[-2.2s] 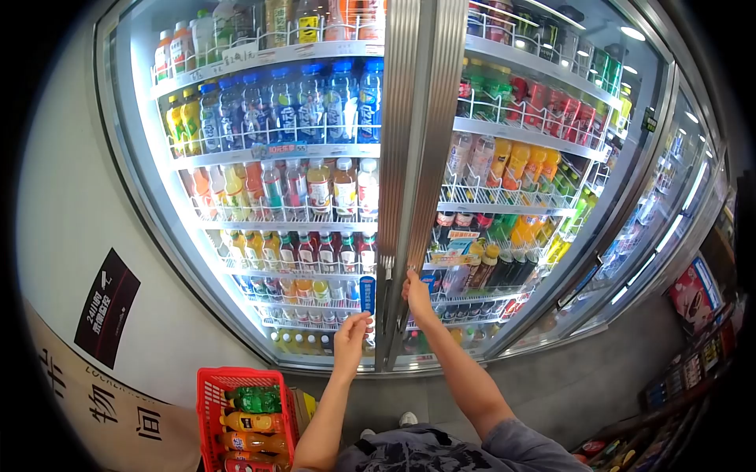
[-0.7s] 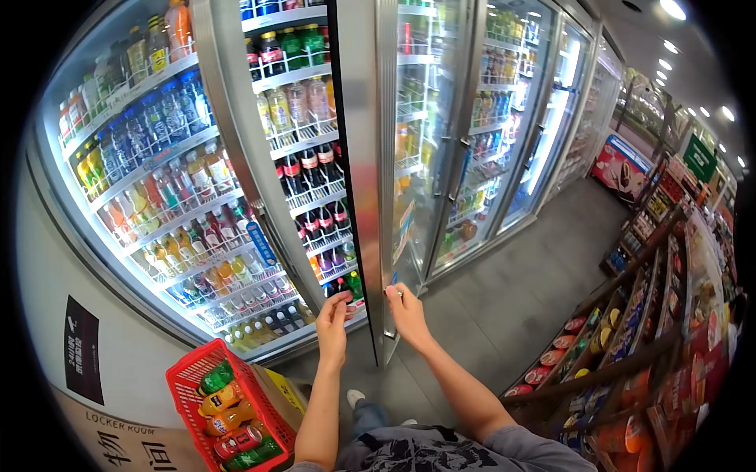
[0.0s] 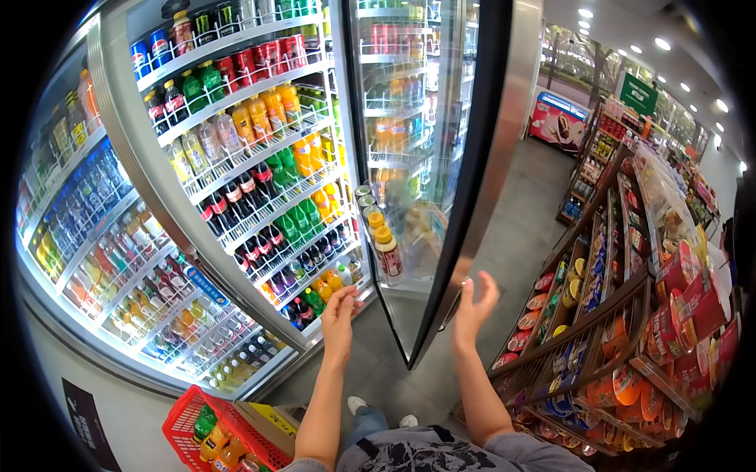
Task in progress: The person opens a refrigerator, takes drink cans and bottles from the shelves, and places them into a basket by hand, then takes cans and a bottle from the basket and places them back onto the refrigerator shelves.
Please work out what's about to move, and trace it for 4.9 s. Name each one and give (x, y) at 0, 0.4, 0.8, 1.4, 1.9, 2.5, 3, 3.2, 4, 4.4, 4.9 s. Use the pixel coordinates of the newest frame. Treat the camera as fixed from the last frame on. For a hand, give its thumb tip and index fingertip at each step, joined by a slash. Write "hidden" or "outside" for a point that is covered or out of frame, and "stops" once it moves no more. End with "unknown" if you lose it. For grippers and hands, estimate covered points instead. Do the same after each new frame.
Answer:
glass refrigerator door with steel frame: (435, 165) (477, 115) stops
red Coca-Cola can: (275, 57) (275, 57) (275, 57) (275, 57) (275, 57) (275, 57) (275, 57) (272, 56) (277, 50) (284, 49) (287, 89)
left hand: (350, 297)/(355, 289) (317, 256)/(323, 249) (253, 200)/(259, 193) (255, 156)/(261, 151) (286, 109)/(291, 104) (257, 75)/(260, 66) (253, 52)/(255, 47) (257, 48)/(257, 47) (263, 49)/(264, 42) (270, 50)/(269, 38) (273, 88)/(271, 74)
right hand: (473, 279)/(475, 277) (367, 244)/(369, 235) (304, 156)/(308, 143) (298, 126)/(303, 116) (327, 98)/(329, 95) (297, 67)/(292, 70) (281, 53)/(277, 56) (278, 48)/(279, 48) (281, 48)/(281, 46) (287, 48)/(293, 41) (279, 92)/(293, 71)

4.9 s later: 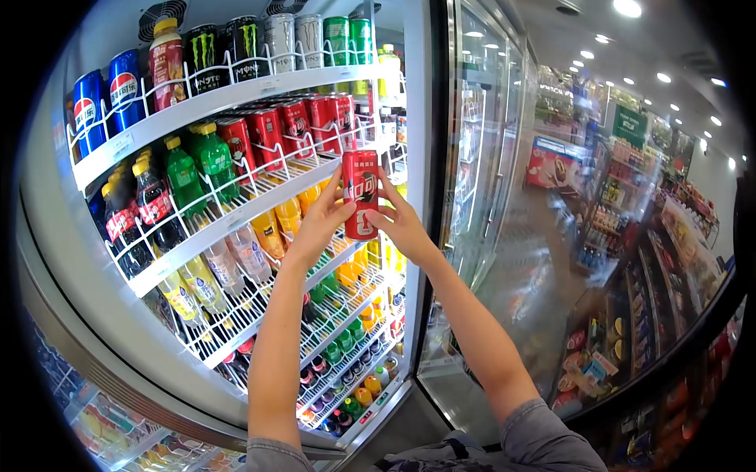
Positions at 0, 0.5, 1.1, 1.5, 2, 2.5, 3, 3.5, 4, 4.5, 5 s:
red Coca-Cola can: (360, 195) (388, 277) (418, 375) outside outside hidden hidden hidden hidden hidden hidden
left hand: (353, 202)/(337, 169) (389, 294)/(367, 255) (438, 407)/(400, 375) outside outside unknown
right hand: (368, 213)/(383, 170) (398, 300)/(407, 253) (453, 408)/(449, 355) outside/(334, 465) outside unknown

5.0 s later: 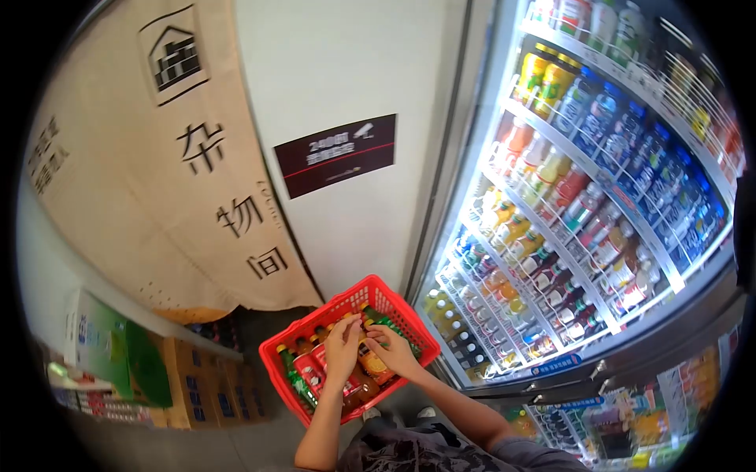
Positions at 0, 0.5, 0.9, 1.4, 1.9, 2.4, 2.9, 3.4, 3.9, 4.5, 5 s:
left hand: (356, 325)/(357, 316) (471, 327)/(475, 321) (568, 358)/(572, 352) (590, 379)/(592, 376) (566, 387)/(569, 385) (539, 405)/(544, 405) (533, 430)/(538, 430) outside outside unknown
right hand: (367, 343)/(370, 327) (502, 336)/(501, 325) (611, 374)/(612, 364) (602, 396)/(602, 395) (607, 390)/(586, 400) (602, 389)/(587, 399) (585, 417)/(569, 423) outside unknown

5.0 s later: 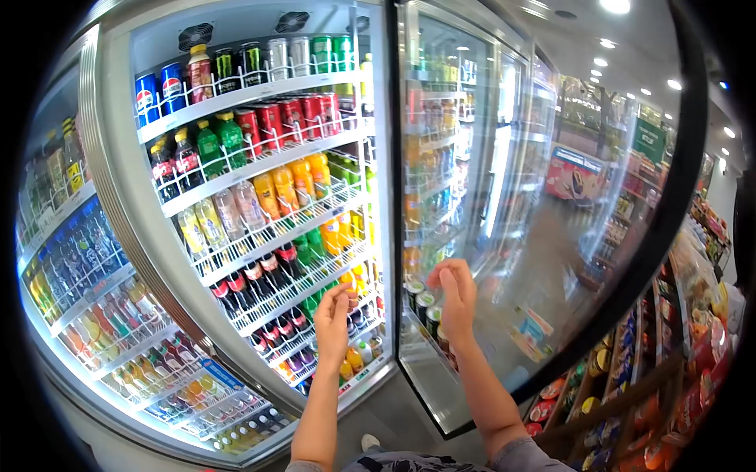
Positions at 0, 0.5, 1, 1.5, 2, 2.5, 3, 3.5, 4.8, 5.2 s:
red Coca-Cola can: (331, 113) (331, 113) (331, 113) (327, 114) (328, 117) (327, 103) (312, 135) (323, 163) (180, 353) (153, 405)
left hand: (344, 295)/(349, 287) (295, 179)/(302, 172) (305, 135)/(311, 130) (309, 92)/(313, 102) (311, 94)/(317, 113) (309, 99)/(316, 94) (297, 134)/(291, 118) (309, 169)/(302, 144) (172, 378)/(148, 347) (147, 424)/(130, 403)
right hand: (443, 271)/(437, 269) (350, 167)/(347, 167) (338, 142)/(335, 144) (337, 100)/(341, 100) (338, 104)/(331, 110) (330, 104)/(335, 97) (315, 128)/(319, 122) (317, 166)/(328, 143) (177, 375)/(172, 332) (153, 418)/(140, 385)

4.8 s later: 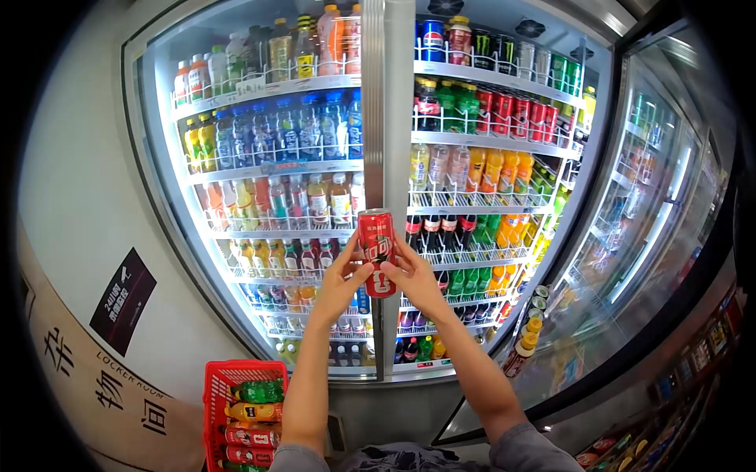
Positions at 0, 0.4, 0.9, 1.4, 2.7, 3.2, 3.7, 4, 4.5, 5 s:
glass refrigerator door with steel frame: (626, 271) (626, 271) (626, 271) (626, 271) (626, 271) (626, 271) (626, 271) (626, 271) (626, 271) (488, 173)
red Coca-Cola can: (378, 253) (290, 283) (228, 323) (212, 354) (248, 419) stops
left hand: (371, 267)/(356, 232) (285, 295)/(273, 270) (226, 332)/(213, 316) (214, 362)/(198, 355) (243, 420)/(234, 421) (231, 395)/(220, 393) (270, 351)/(267, 347) (321, 312)/(322, 308) (380, 270)/(381, 268) (375, 280)/(374, 273)
right hand: (384, 266)/(393, 231) (298, 293)/(302, 261) (234, 327)/(231, 302) (219, 354)/(207, 336) (252, 419)/(243, 412) (242, 393)/(236, 388) (282, 352)/(277, 350) (332, 314)/(327, 311) (415, 269)/(410, 267) (395, 263)/(390, 280)

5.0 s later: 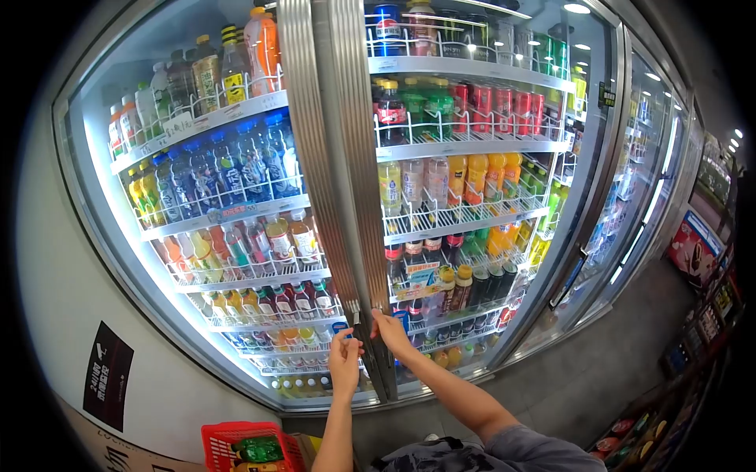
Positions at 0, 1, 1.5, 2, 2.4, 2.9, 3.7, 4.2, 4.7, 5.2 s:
glass refrigerator door with steel frame: (478, 201) (481, 237) (508, 283) (541, 303) (607, 294) (655, 280) stops
left hand: (353, 340)/(351, 331) (334, 412)/(342, 407) (405, 449)/(410, 439) (487, 465)/(492, 455) (576, 462)/(579, 456) (572, 435)/(577, 425) (449, 355)/(456, 350) (475, 333)/(481, 329) (505, 318)/(509, 316) (452, 306)/(455, 301)
right hand: (374, 311)/(372, 330) (387, 338)/(385, 356) (443, 420)/(439, 426) (530, 464)/(525, 462) (601, 470)/(608, 464) (602, 442)/(602, 440) (487, 337)/(483, 334) (500, 327)/(496, 325) (516, 310)/(512, 310) (475, 290)/(470, 291)

